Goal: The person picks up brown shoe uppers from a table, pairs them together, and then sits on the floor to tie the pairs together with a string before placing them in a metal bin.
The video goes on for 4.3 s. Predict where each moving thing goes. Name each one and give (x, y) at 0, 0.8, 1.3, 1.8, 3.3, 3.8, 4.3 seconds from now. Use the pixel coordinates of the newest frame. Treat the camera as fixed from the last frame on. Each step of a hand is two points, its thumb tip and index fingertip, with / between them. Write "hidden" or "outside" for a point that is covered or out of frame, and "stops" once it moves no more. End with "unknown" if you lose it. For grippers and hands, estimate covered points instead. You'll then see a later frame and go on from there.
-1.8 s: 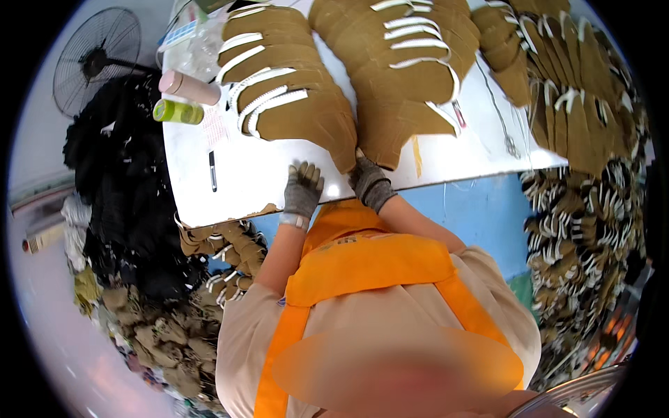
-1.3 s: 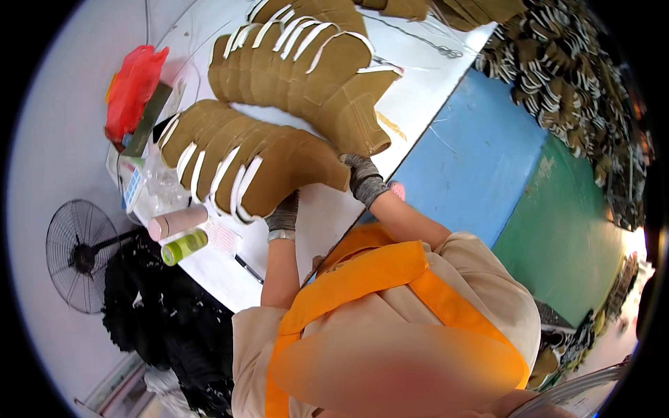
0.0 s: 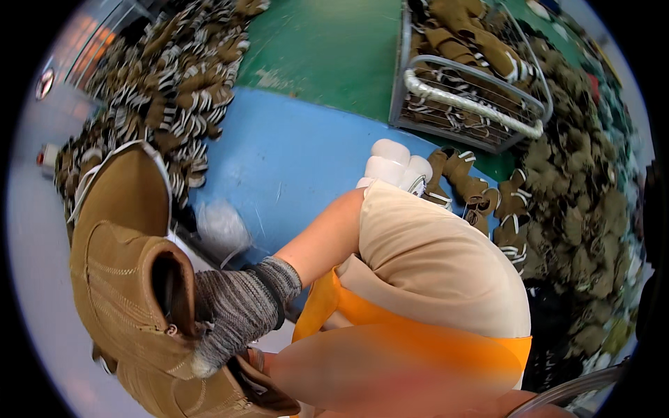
large bundle of brown shoe uppers: (146, 303) (252, 102) (263, 125) (262, 121) (227, 101) (231, 45) (236, 38)
left hand: (229, 356)/(222, 349) (229, 141)/(244, 126) (256, 150)/(261, 146) (226, 147)/(222, 145) (220, 136)/(210, 134) (214, 89)/(217, 91) (209, 84)/(214, 90)
right hand: (208, 368)/(168, 334) (249, 90)/(255, 91) (269, 110)/(274, 115) (257, 123)/(265, 125) (226, 90)/(235, 87) (230, 31)/(235, 28) (241, 55)/(243, 51)

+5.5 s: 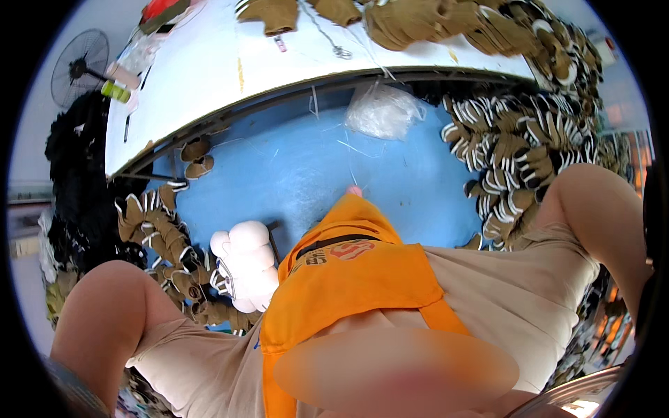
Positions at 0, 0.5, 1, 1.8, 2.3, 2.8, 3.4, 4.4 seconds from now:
small stack of brown shoe uppers: (270, 14) (270, 14) (270, 14) (270, 5) outside (185, 9) (174, 61) (180, 65)
small stack of brown shoe uppers: (337, 10) (337, 10) (337, 10) (331, 1) outside outside (205, 12) (208, 16)

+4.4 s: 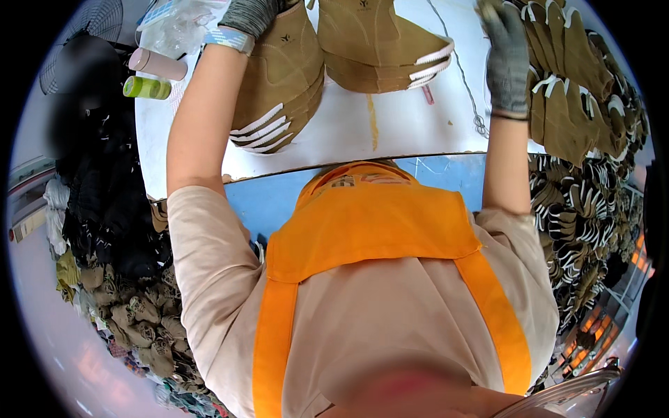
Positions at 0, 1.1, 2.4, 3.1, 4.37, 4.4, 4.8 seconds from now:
small stack of brown shoe uppers: (280, 84) (243, 117) (510, 357) (457, 359) (416, 410) (414, 411) (381, 416)
small stack of brown shoe uppers: (378, 47) (380, 61) (452, 339) (466, 319) (428, 387) (427, 389) (398, 399)
white string: hidden hidden (457, 366) (467, 343) (422, 401) (420, 403) (392, 412)
left hand: outside (351, 11)/(350, 12) (470, 352)/(466, 350) (468, 340)/(469, 340) (424, 398)/(424, 398) (422, 400)/(422, 399) (395, 409)/(395, 408)
right hand: (487, 13)/(487, 2) (397, 106)/(396, 105) (454, 308)/(446, 304) (422, 377)/(418, 375) (399, 414)/(397, 412) (396, 414)/(394, 412) (359, 408)/(358, 405)

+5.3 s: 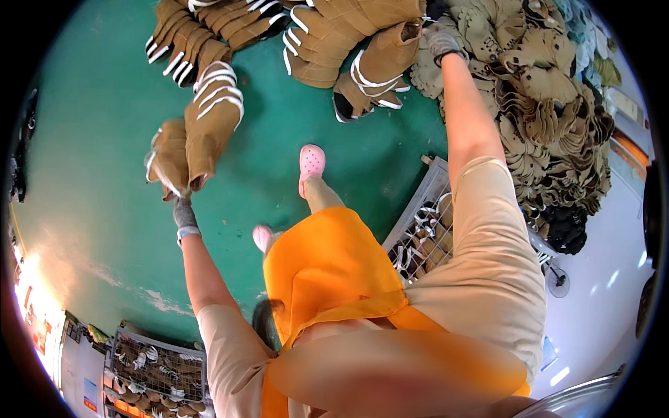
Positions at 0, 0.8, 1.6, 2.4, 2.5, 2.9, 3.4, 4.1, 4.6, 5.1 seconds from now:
small stack of brown shoe uppers: (212, 123) (225, 116) (202, 181) (210, 180) (210, 180) (211, 183) (214, 187) (253, 182) (309, 171) (322, 119)
small stack of brown shoe uppers: (170, 157) (173, 151) (144, 176) (163, 158) (163, 158) (162, 164) (158, 169) (212, 131) (286, 119) (298, 100)
tied bundle of brown shoe uppers: (355, 50) (342, 62) (357, 145) (297, 153) (297, 157) (296, 157) (299, 169) (319, 255) (327, 235) (326, 201)
white string: (157, 170) (171, 146) (114, 176) (158, 160) (164, 159) (163, 168) (163, 149) (199, 125) (306, 95) (349, 101)
left hand: (186, 185)/(186, 186) (183, 167)/(188, 168) (128, 184)/(130, 186) (163, 185)/(169, 187) (164, 189)/(170, 192) (167, 198)/(170, 200) (172, 177)/(177, 177) (213, 166)/(216, 165) (284, 134)/(282, 131) (334, 115)/(331, 113)
right hand: (431, 28)/(433, 25) (373, 105)/(383, 96) (393, 160)/(407, 155) (280, 209)/(290, 203) (282, 213)/(291, 206) (285, 203)/(295, 200) (332, 218)/(334, 211) (334, 282)/(340, 279) (343, 247)/(346, 246) (334, 173)/(338, 176)

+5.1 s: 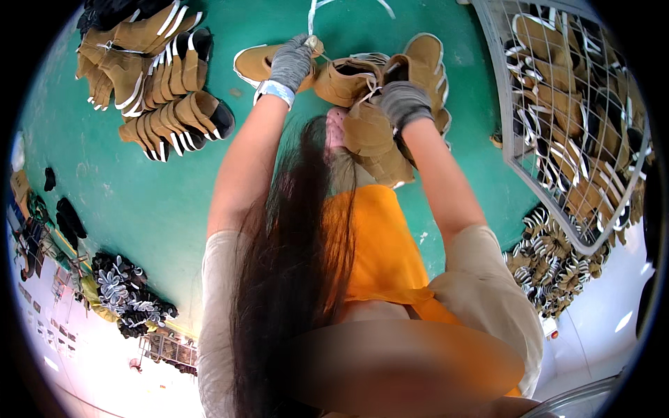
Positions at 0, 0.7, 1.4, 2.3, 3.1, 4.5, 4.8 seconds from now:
small stack of brown shoe uppers: (267, 65) (251, 78) stops
tied bundle of brown shoe uppers: (402, 120) (374, 83) stops
white string: (313, 16) outside outside outside hidden (294, 44) (284, 29)
left hand: (313, 40)/(313, 41) (304, 1)/outside (295, 2)/(303, 8) outside (294, 0)/outside (285, 30)/(290, 22) (283, 31)/(287, 22)
right hand: (379, 88)/(388, 87) (318, 4)/outside outside outside (281, 34)/(277, 23) (318, 54)/(304, 45) (298, 25)/(288, 15)

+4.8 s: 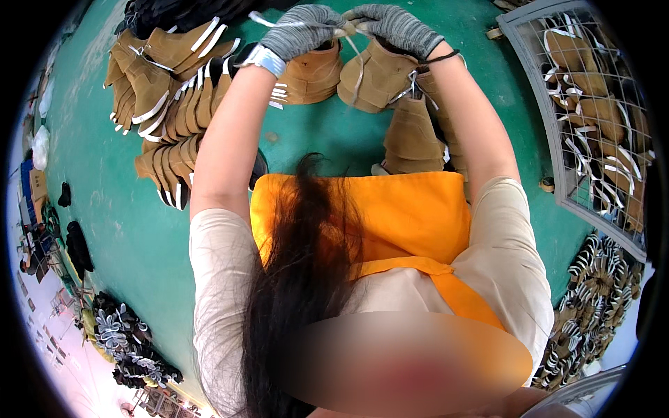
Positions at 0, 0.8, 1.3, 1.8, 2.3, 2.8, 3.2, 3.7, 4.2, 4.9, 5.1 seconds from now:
white string: (343, 31) (350, 14) (349, 36) (353, 23) (357, 9) (371, 3) (325, 9) (344, 14) (351, 48) (350, 55) (344, 58)
left hand: (343, 32)/(346, 25) (345, 21)/(347, 18) (314, 29)/(314, 30) (370, 3)/(369, 8) (352, 33)/(349, 28) (365, 42)/(359, 38) (347, 32)/(345, 39) (352, 45)/(325, 18) (348, 52)/(340, 36) (344, 65)/(336, 59) (329, 66)/(325, 60)
right hand: (360, 27)/(347, 16) (361, 19)/(359, 17) (388, 29)/(387, 27) (341, 20)/(340, 13) (370, 9)/(366, 16) outside (357, 32)/(354, 28) (363, 35)/(361, 28) (353, 43)/(354, 47) (363, 37)/(368, 28) (419, 64)/(416, 54)

